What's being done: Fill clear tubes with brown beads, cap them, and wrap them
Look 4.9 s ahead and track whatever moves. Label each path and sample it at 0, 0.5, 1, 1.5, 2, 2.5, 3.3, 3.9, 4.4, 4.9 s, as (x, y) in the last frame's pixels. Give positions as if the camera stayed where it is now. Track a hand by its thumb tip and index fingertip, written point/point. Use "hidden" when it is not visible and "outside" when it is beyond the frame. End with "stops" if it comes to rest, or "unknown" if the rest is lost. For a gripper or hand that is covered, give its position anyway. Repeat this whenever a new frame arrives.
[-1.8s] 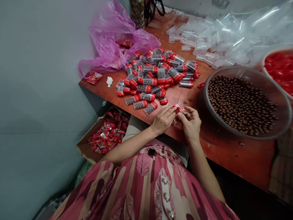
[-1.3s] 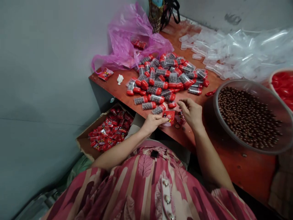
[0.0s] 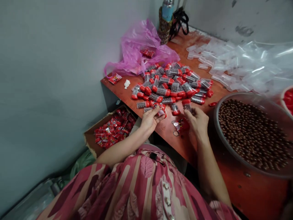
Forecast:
red printed wrapper sleeve: (160, 111) (159, 116) (153, 135) (151, 145) (117, 123) hidden hidden hidden hidden hidden
red-capped tube of beads: (187, 107) (167, 126) (158, 146) (154, 154) (121, 126) hidden hidden hidden hidden hidden
red-capped tube of beads: (159, 116) (159, 116) (159, 116) (159, 116) (159, 116) (160, 115) (208, 141) (196, 134) (189, 132) (176, 135)
red printed wrapper sleeve: hidden hidden hidden hidden hidden (180, 124) (183, 125) (182, 131) (168, 127) (172, 122)
left hand: (160, 106)/(158, 109) (162, 116)/(160, 119) (158, 151)/(159, 146) (157, 160)/(157, 157) (128, 133)/(137, 130) (159, 122)/(159, 114) (180, 126)/(182, 122) (180, 133)/(179, 126) (172, 126)/(168, 129) (175, 123)/(172, 126)
right hand: (184, 110)/(186, 110) (167, 133)/(168, 130) (159, 155)/(160, 150) (157, 166)/(161, 153) (161, 142)/(163, 138) (170, 132)/(168, 134) (201, 145)/(204, 142) (185, 134)/(189, 130) (186, 135)/(185, 132) (173, 140)/(175, 134)

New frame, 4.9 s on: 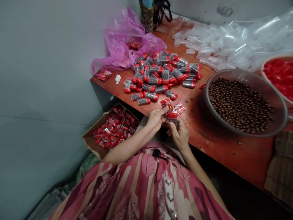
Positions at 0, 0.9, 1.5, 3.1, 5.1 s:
red-capped tube of beads: (173, 119) (176, 119) (181, 117) (179, 118) (171, 119)
red printed wrapper sleeve: (166, 106) (168, 107) (173, 106) (175, 107) (167, 109)
left hand: (169, 107)/(167, 111) (171, 107)/(169, 111) (174, 107)/(173, 111) (178, 112)/(176, 116) (174, 117)/(175, 120)
right hand: (170, 123)/(172, 118) (172, 123)/(175, 121) (179, 120)/(178, 120) (177, 120)/(177, 119) (173, 121)/(170, 123)

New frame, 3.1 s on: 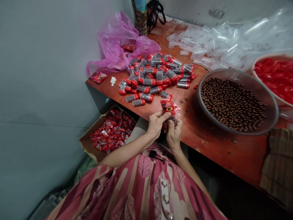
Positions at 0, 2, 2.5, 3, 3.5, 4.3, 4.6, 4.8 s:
red-capped tube of beads: (172, 119) (165, 120) (164, 120) (159, 121) (160, 119) stops
red printed wrapper sleeve: (168, 108) (160, 110) (162, 113) (157, 115) (157, 111) (159, 110) stops
left hand: (170, 112)/(169, 116) (167, 118)/(168, 120) (167, 123)/(169, 124) (167, 123)/(169, 121) (163, 117)/(167, 117) (158, 117)/(161, 122) (159, 117)/(162, 121) (161, 121)/(163, 123)
right hand: (170, 121)/(171, 120) (166, 121)/(164, 124) (167, 123)/(164, 126) (162, 125)/(159, 124) (160, 125)/(160, 124) (163, 123)/(160, 123) (161, 125)/(161, 126) (164, 122)/(162, 125)

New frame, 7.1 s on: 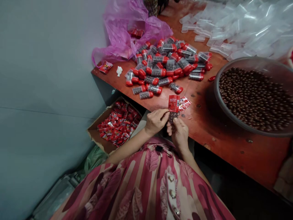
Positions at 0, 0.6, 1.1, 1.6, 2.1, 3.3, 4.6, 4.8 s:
red printed wrapper sleeve: (174, 103) (172, 105) (171, 105) (168, 105) (168, 107) (172, 107) (173, 107) (167, 106)
left hand: (168, 113)/(169, 112) (167, 114)/(167, 115) (166, 115)/(166, 114) (163, 115)/(164, 115) (163, 116)/(163, 116) (164, 117)/(167, 115) (168, 117)/(168, 118) (170, 110)/(170, 113)

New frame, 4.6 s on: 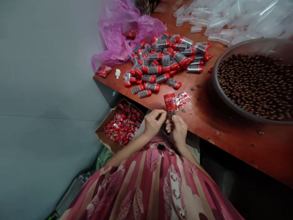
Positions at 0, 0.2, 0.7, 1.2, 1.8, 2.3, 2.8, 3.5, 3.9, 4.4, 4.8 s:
red printed wrapper sleeve: (170, 102) (164, 101) (161, 110) hidden hidden hidden hidden hidden hidden hidden hidden
red-capped tube of beads: (174, 84) (174, 84) (174, 84) (174, 84) (174, 84) (174, 84) (173, 81) (173, 103) (170, 107) (170, 105) (172, 105)
red printed wrapper sleeve: (183, 99) (183, 99) (183, 99) (180, 98) (162, 103) (165, 100) (161, 99) (155, 98) (160, 97) (165, 96) (168, 96)
left hand: (166, 113)/(166, 114) (167, 105)/(168, 108) (170, 117)/(167, 123) (169, 109)/(170, 102) (162, 106)/(161, 101) (162, 104)/(162, 97) unknown
right hand: (175, 114)/(171, 119) (170, 116)/(166, 117) (168, 115)/(175, 114) (186, 103)/(183, 102) (168, 100)/(163, 93) (167, 98)/(170, 94) (179, 86)/(168, 84) (172, 106)/(176, 105) (170, 113)/(174, 112) (170, 114)/(175, 111) (171, 111)/(176, 110)

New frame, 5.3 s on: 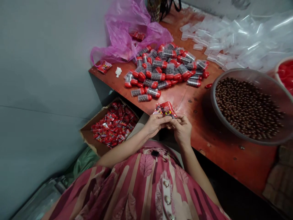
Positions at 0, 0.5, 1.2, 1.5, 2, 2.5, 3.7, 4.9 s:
red printed wrapper sleeve: (157, 111) (160, 110) (166, 109) (154, 109) (141, 107) (148, 107) (161, 105) (146, 105)
red-capped tube of beads: hidden hidden hidden hidden (150, 88) (159, 114) (164, 115) (152, 117)
left hand: (172, 118)/(171, 120) (158, 117)/(159, 110) (164, 111)/(166, 108) (154, 110)/(155, 114) (139, 105)/(141, 109) (145, 101)/(146, 105) (164, 113)/(162, 119) (151, 110)/(154, 112)
right hand: (170, 120)/(174, 118) (171, 116)/(173, 116) (167, 108)/(171, 104) (158, 105)/(157, 101) (157, 91)/(152, 90) (159, 121)/(160, 120) (161, 121)/(162, 124) (156, 123)/(158, 119)

